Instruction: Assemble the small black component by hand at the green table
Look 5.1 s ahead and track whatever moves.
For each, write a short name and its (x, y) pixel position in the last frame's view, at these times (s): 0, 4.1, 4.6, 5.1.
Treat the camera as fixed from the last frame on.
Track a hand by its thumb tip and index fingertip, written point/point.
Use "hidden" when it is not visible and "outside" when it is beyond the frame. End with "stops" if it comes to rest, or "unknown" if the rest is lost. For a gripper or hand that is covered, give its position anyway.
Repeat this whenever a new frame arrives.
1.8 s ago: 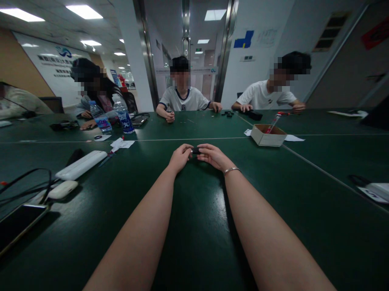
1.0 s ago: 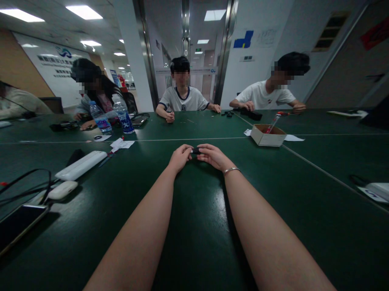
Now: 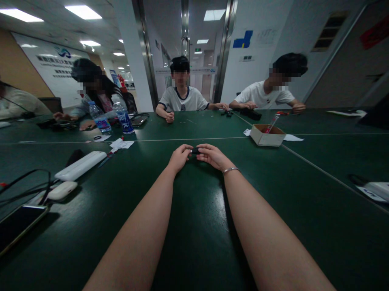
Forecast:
small black component with metal tip: (195, 151) (203, 154) stops
right hand: (198, 151)/(198, 147) (197, 159)/(201, 156) stops

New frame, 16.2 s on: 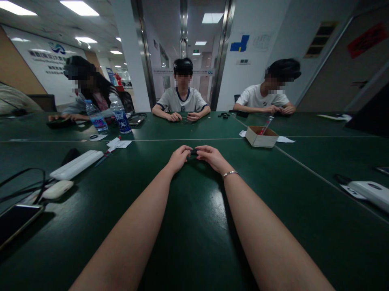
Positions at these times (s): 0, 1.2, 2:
right hand: (196, 153)/(196, 149) (191, 162)/(195, 156) (190, 162)/(193, 156)

